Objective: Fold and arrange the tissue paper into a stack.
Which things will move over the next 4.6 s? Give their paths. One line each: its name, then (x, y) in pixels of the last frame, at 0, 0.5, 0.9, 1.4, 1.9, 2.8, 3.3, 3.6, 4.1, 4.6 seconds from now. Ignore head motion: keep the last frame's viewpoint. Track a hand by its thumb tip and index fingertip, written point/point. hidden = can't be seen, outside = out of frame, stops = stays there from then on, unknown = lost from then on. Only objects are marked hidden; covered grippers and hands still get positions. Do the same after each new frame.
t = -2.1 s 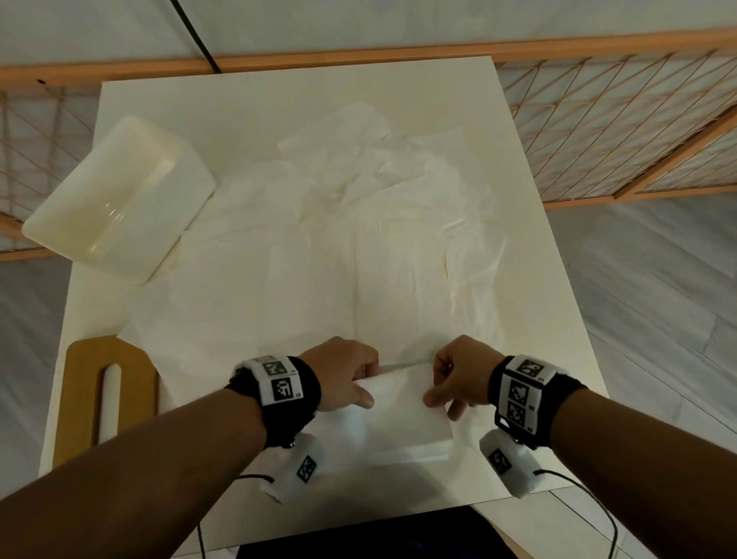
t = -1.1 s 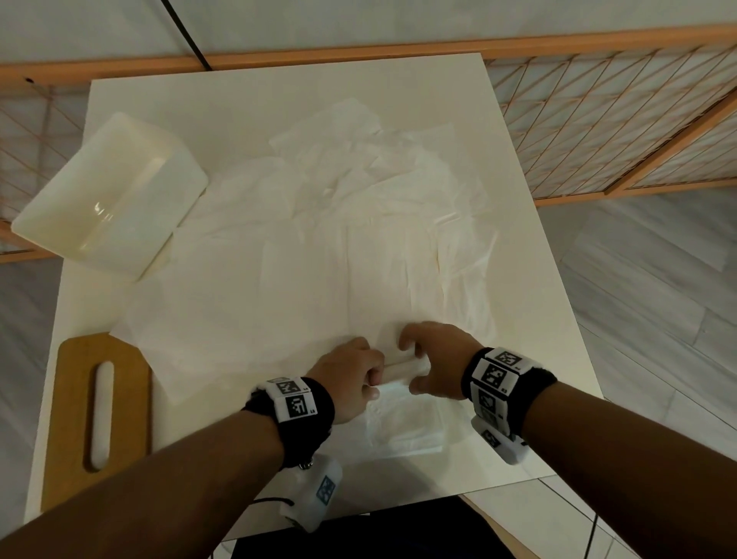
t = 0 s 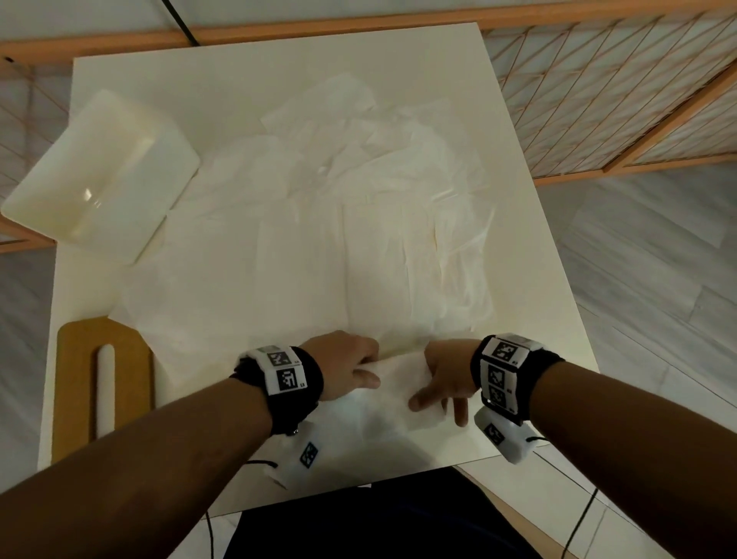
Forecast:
white tissue sheet: (378, 265) (378, 265) (377, 261) (404, 250) (377, 261) (365, 279) (370, 401) stops
left hand: (380, 380)/(367, 370) (393, 371)/(378, 341) (373, 311)/(344, 275) (368, 287)/(349, 262) (365, 272)/(357, 262) (358, 280)/(368, 268) (364, 384)/(355, 375) (354, 389)/(340, 374) (370, 304)/(367, 262) (408, 291)/(385, 255)
right hand: (409, 411)/(426, 403) (401, 284)/(418, 275) (383, 277)/(403, 279) (425, 252)/(434, 259) (395, 260)/(409, 248) (393, 263)/(389, 269) (426, 399)/(428, 387) (417, 363)/(444, 355) (411, 252)/(441, 235) (395, 241)/(412, 248)

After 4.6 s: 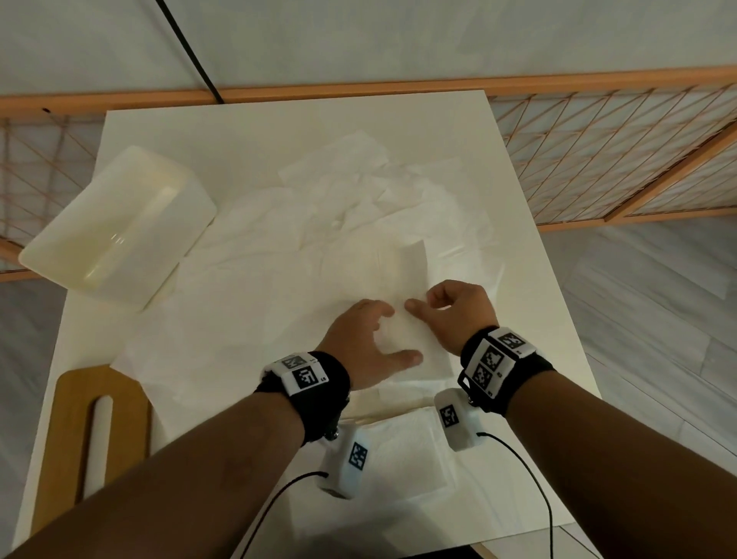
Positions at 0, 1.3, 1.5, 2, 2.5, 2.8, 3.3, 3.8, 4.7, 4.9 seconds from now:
white tissue sheet: (409, 309) (360, 314) (356, 316) (374, 315) (396, 354) (383, 454) (373, 480) (363, 476) stops
white tissue sheet: hidden hidden hidden hidden hidden (305, 323) (305, 323) (305, 323) (364, 314) (381, 328)
left hand: (420, 352)/(395, 312) (325, 299)/(330, 315) (339, 310)/(330, 309) (368, 300)/(335, 294) (390, 368)/(385, 338) (366, 450)/(365, 416) (339, 482)/(331, 442) (347, 347)/(303, 312) (393, 340)/(395, 348) (370, 338)/(363, 324)
right hand: (406, 299)/(424, 306) (375, 309)/(397, 301) (365, 310)/(388, 304) (384, 311)/(397, 303) (411, 302)/(416, 303) (418, 429)/(420, 411) (407, 438)/(414, 419) (375, 365)/(401, 359) (355, 294)/(354, 306) (396, 298)/(395, 306)

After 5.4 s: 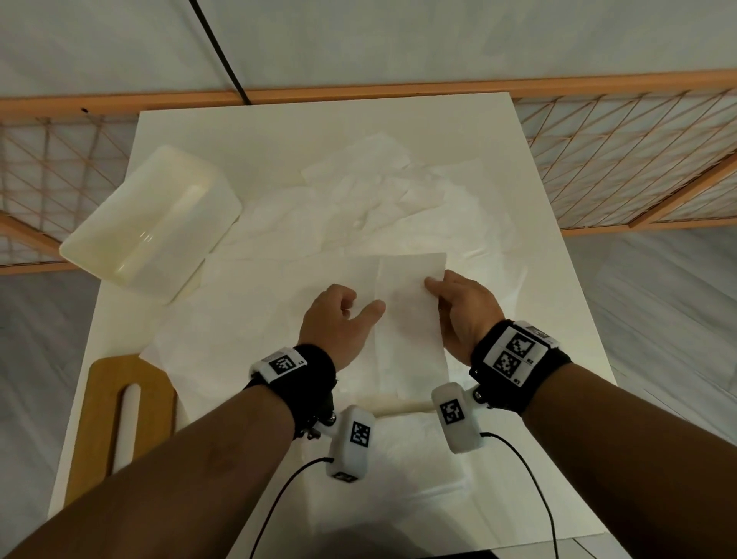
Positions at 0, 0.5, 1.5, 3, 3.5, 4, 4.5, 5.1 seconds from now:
white tissue sheet: (397, 323) (383, 324) (379, 405) (388, 468) stops
white tissue sheet: hidden hidden (379, 299) (364, 302) (357, 319) (355, 313) (374, 315) (383, 318)
left hand: (379, 302)/(358, 301) (365, 308)/(360, 308) (331, 405)/(329, 392) (382, 279)/(381, 293) (353, 305)/(348, 297) (344, 295)/(349, 290) (359, 295)/(361, 295) (364, 291)/(369, 291)
right hand: (423, 286)/(414, 291) (389, 303)/(404, 287) (406, 400)/(416, 398) (352, 328)/(359, 323) (368, 317)/(389, 300) (358, 300)/(379, 290) (381, 297)/(403, 306) (405, 290)/(424, 304)

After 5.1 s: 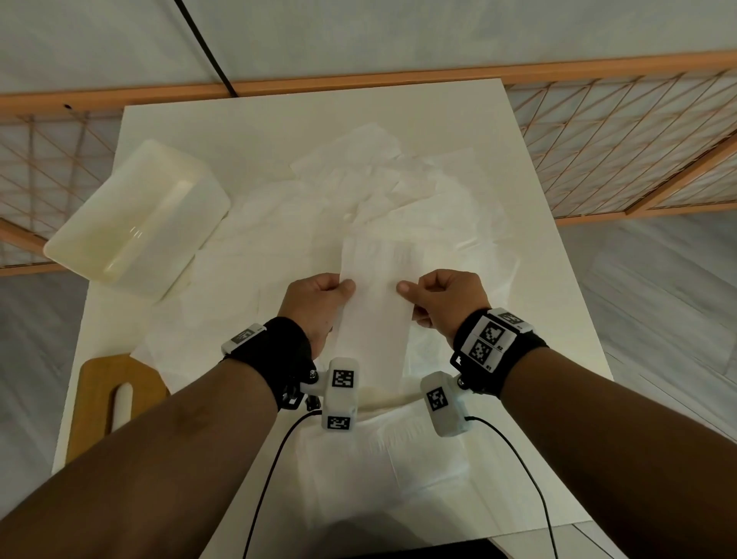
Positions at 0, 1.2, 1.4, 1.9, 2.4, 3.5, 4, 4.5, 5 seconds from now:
white tissue sheet: (374, 311) (481, 258) (443, 267) (444, 308) (418, 278) (407, 307) (397, 303) (395, 314) (384, 453)
white tissue sheet: hidden (355, 282) (377, 280) (388, 284) (388, 284) (375, 304) (363, 306) hidden hidden
left hand: (354, 285)/(360, 285) (336, 269)/(337, 266) (369, 273)/(370, 268) (373, 272)/(367, 262) (348, 252)/(362, 275) (379, 281)/(382, 273) (387, 278)/(367, 268) (388, 321)/(384, 303) (384, 445)/(390, 416)
right hand: (396, 283)/(415, 296) (469, 249)/(478, 248) (446, 255)/(447, 248) (436, 305)/(439, 301) (427, 259)/(456, 269) (422, 288)/(419, 289) (402, 285)/(409, 292) (419, 276)/(439, 278) (440, 293)/(453, 298)

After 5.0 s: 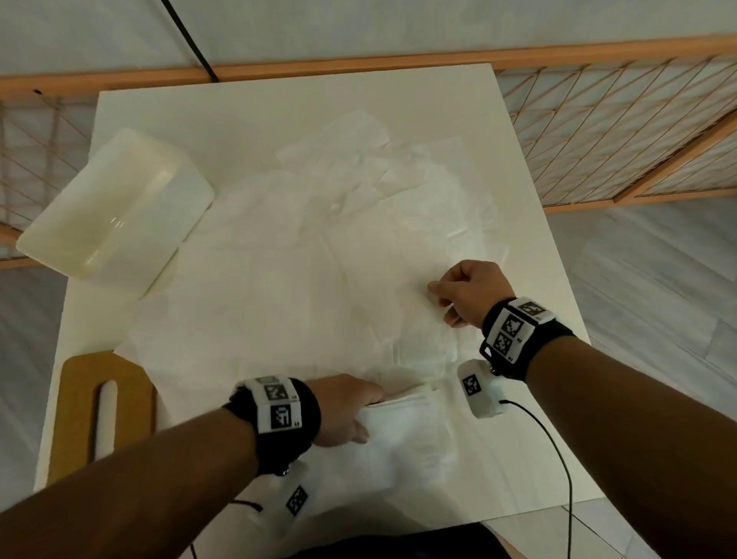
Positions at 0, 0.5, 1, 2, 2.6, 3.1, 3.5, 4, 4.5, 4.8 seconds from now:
white tissue sheet: (386, 288) (376, 292) (370, 295) (392, 290) (369, 288) (373, 344) (363, 434) (364, 434) (367, 440) (367, 440)
white tissue sheet: hidden hidden hidden hidden hidden hidden (399, 296) (399, 296) (416, 298) (382, 300)
left hand: (374, 435)/(380, 407) (363, 309)/(347, 286) (361, 311)/(346, 284) (369, 244)/(373, 265) (360, 271)/(334, 270) (373, 352)/(379, 333) (368, 433)/(375, 403) (393, 405)/(380, 366) (399, 300)/(387, 281) (406, 276)/(397, 267)
right hand: (429, 284)/(442, 288) (383, 284)/(402, 279) (370, 290)/(396, 277) (367, 275)/(381, 287) (383, 271)/(397, 276) (434, 248)/(440, 267) (427, 263)/(449, 255) (416, 254)/(448, 232) (418, 243)/(441, 264) (421, 223)/(397, 255)

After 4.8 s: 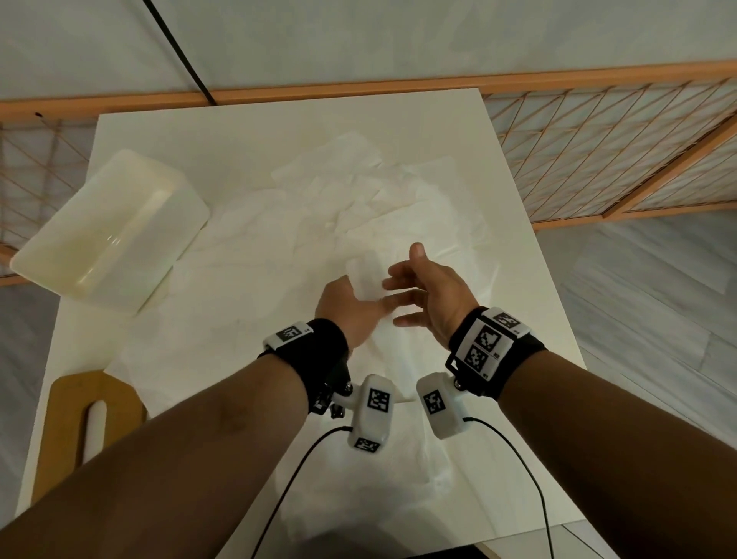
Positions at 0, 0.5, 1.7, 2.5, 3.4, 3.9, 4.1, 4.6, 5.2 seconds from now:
white tissue sheet: (374, 317) (331, 312) (368, 309) (363, 459) stops
white tissue sheet: hidden hidden hidden (395, 320) (420, 313) (376, 306) (360, 307) (363, 302) (375, 320)
left hand: (398, 293)/(389, 284) (316, 278)/(319, 281) (368, 287)/(369, 293) (386, 415)/(363, 373) (404, 359)/(383, 311) (382, 302)/(362, 298) (349, 300)/(338, 296) (353, 293)/(342, 291) (378, 309)/(378, 299)
right hand: (412, 242)/(389, 273) (387, 302)/(399, 302) (378, 303)/(398, 294) (406, 302)/(426, 293) (404, 307)/(424, 300) (411, 268)/(392, 298) (392, 302)/(408, 297) (373, 289)/(384, 298) (403, 303)/(392, 291)

